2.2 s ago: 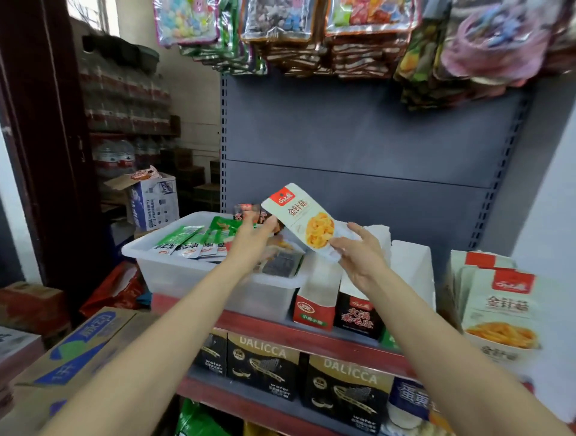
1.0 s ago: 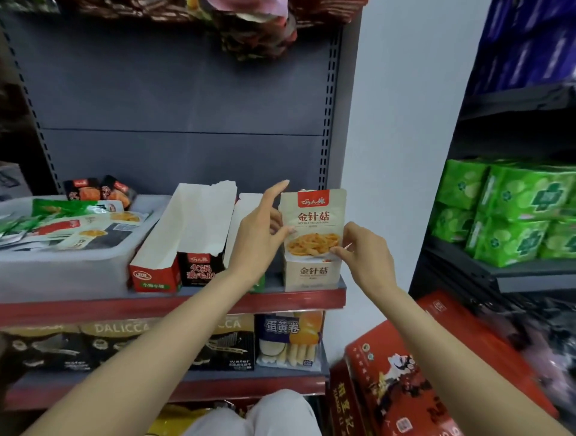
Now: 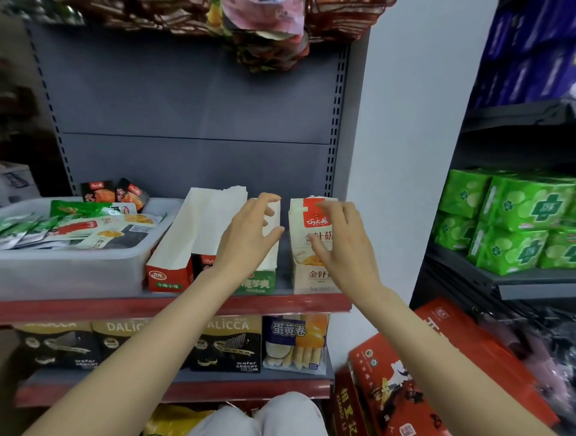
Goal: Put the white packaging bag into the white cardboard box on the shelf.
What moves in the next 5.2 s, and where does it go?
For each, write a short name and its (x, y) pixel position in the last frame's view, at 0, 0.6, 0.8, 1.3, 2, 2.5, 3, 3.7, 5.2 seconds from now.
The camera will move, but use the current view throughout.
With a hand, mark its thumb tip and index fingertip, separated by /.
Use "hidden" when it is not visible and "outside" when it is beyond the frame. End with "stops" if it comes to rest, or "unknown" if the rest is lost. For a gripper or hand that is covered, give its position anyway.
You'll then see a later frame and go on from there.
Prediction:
white enoki mushroom snack pouch: (112, 237) (109, 232) (101, 234) (98, 226) (153, 204) (311, 212) (331, 226) (325, 222) (322, 247)
left hand: (282, 223)/(279, 196) (89, 226)/(81, 212) (83, 230)/(79, 224) (80, 241)/(78, 215) (103, 190)/(100, 189) (271, 224)/(270, 226) (300, 235)/(296, 239) (300, 231)/(289, 223) (299, 235)/(292, 228)
right hand: (311, 232)/(318, 203) (115, 234)/(130, 211) (97, 244)/(118, 232) (95, 226)/(102, 235) (170, 196)/(174, 187) (321, 198)/(325, 195) (341, 220)/(346, 197) (336, 236)/(344, 214) (341, 234)/(357, 219)

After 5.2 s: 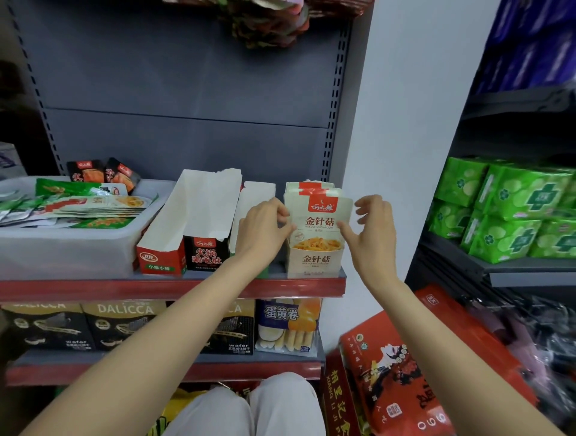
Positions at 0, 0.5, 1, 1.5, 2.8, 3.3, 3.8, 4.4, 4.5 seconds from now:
white enoki mushroom snack pouch: (97, 203) (97, 203) (97, 203) (87, 200) (344, 128) (340, 139) (318, 179) (303, 200) (303, 200)
left hand: (295, 219)/(288, 212) (136, 196)/(139, 193) (60, 194)/(62, 208) (50, 205)/(47, 199) (310, 203)/(303, 174) (308, 207)/(312, 199) (308, 206)/(311, 189) (271, 180)/(276, 171) (228, 172)/(235, 168)
right hand: (338, 219)/(354, 204) (185, 204)/(185, 197) (116, 199)/(123, 202) (101, 206)/(91, 225) (355, 144)/(360, 136) (353, 152)/(356, 147) (340, 167)/(339, 175) (307, 150)/(301, 148) (270, 153)/(262, 153)

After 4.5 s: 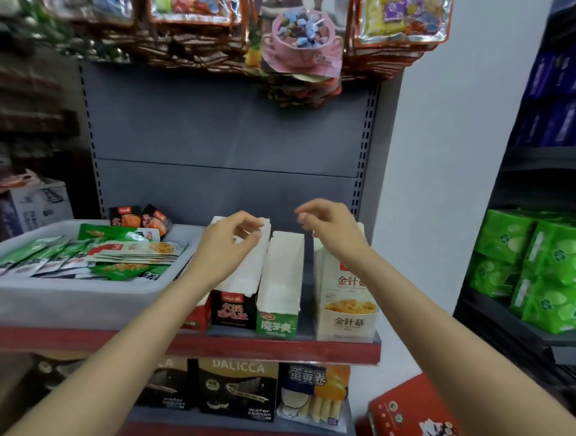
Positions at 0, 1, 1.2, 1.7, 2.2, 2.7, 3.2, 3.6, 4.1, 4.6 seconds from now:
white enoki mushroom snack pouch: (133, 248) (108, 250) (96, 249) (113, 221) (276, 192) (340, 211) (338, 247) stops
white enoki mushroom snack pouch: hidden hidden hidden hidden (137, 247) (137, 247) (137, 247) (137, 247) (137, 247) (117, 248)
left hand: (259, 230)/(266, 226) (93, 239)/(85, 254) (72, 241)/(69, 248) (65, 206)/(56, 201) (251, 203)/(239, 177) (324, 212)/(320, 202) (325, 228)/(326, 201) (310, 214)/(312, 207) (146, 232)/(149, 228) (90, 259)/(80, 245)
right hand: (301, 212)/(293, 210) (110, 252)/(125, 264) (104, 252)/(108, 254) (127, 215)/(128, 221) (283, 198)/(287, 190) (347, 220)/(358, 216) (355, 236)/(358, 232) (357, 215)/(356, 202) (202, 231)/(202, 220) (129, 251)/(144, 251)

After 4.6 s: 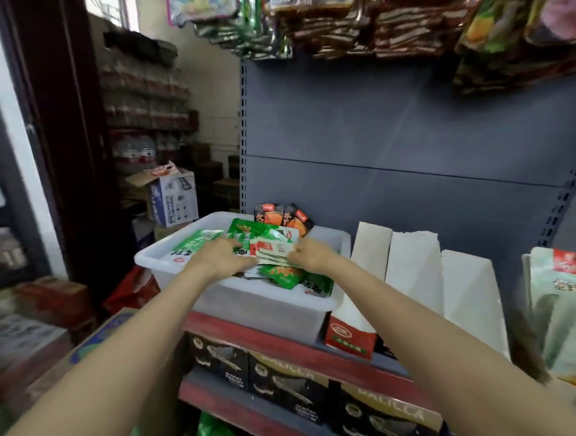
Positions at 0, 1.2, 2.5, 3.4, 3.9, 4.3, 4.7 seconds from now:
white enoki mushroom snack pouch: (275, 249) (352, 218) (563, 275) (560, 286) stops
white enoki mushroom snack pouch: hidden hidden (264, 248) (264, 248) (278, 250) (263, 249) (262, 236)
left hand: (256, 258)/(242, 241) (336, 226)/(320, 197) (561, 265)/(559, 217) (360, 225)/(360, 235) (261, 250)/(241, 252) (255, 246)/(239, 257) (226, 223)/(228, 221)
right hand: (288, 254)/(296, 254) (384, 226)/(382, 228) outside (423, 237)/(416, 232) (289, 246)/(299, 236) (281, 256)/(285, 271) (281, 242)/(281, 219)

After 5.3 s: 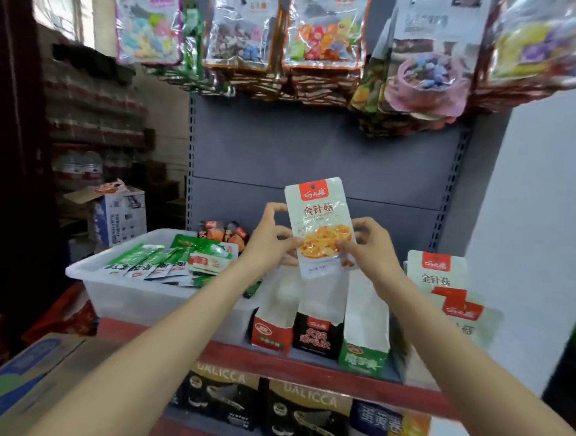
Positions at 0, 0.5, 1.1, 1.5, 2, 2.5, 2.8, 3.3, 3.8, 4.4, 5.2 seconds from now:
white enoki mushroom snack pouch: (321, 227) (435, 235) (432, 273) (436, 286) (443, 283) (443, 283) (443, 283) (443, 283) (443, 283) hidden hidden
white enoki mushroom snack pouch: (212, 263) (212, 263) (212, 263) (212, 263) (212, 263) (224, 264) (215, 265) (208, 258) (254, 240) (427, 228) (439, 274)
left hand: (302, 240)/(292, 212) (426, 241)/(416, 211) (419, 255)/(414, 248) (416, 260)/(415, 257) (303, 245)/(305, 246) (201, 266)/(181, 253) (197, 262)/(191, 260) (172, 246)/(174, 253) (219, 208)/(217, 205) (412, 240)/(406, 213) (427, 249)/(424, 241)
right hand: (336, 237)/(344, 227) (462, 251)/(472, 244) (473, 263)/(476, 265) (473, 264)/(474, 253) (338, 251)/(335, 246) (231, 262)/(240, 252) (216, 269)/(226, 281) (215, 268)/(214, 259) (277, 238)/(273, 236) (452, 243)/(461, 238) (473, 264)/(481, 263)

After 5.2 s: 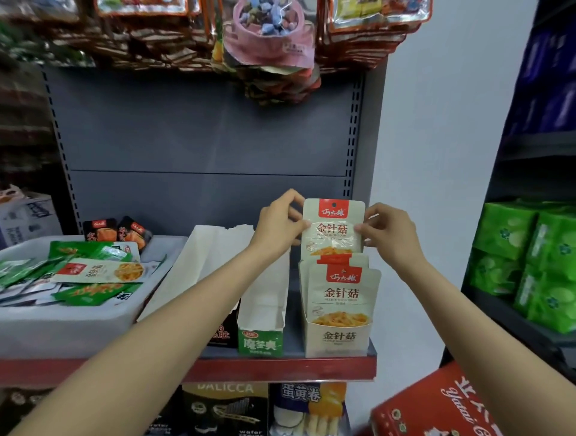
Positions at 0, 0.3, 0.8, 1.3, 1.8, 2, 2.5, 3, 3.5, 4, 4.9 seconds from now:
white enoki mushroom snack pouch: (332, 240) (335, 243) (330, 252) (330, 253) (330, 253) (330, 253) (330, 253) (330, 253) hidden hidden hidden
white enoki mushroom snack pouch: (104, 271) (104, 271) (104, 271) (104, 271) (92, 270) (81, 274) (72, 255) (182, 213) (317, 202) (331, 241) (332, 253)
left hand: (309, 217)/(304, 209) (312, 220)/(306, 216) (300, 223)/(295, 216) (134, 246)/(135, 243) (69, 267)/(57, 282) (59, 272)/(47, 283) outside (158, 239)/(141, 222) (294, 214)/(286, 207) (312, 231)/(306, 208) (192, 243)/(194, 237)
right hand: (355, 225)/(359, 224) (359, 227)/(364, 228) (339, 218)/(339, 202) (166, 245)/(168, 231) (88, 281)/(108, 281) (81, 283)/(99, 291) (76, 251)/(98, 225) (197, 223)/(203, 217) (336, 215)/(340, 214) (351, 222)/(354, 219) (221, 237)/(222, 228)

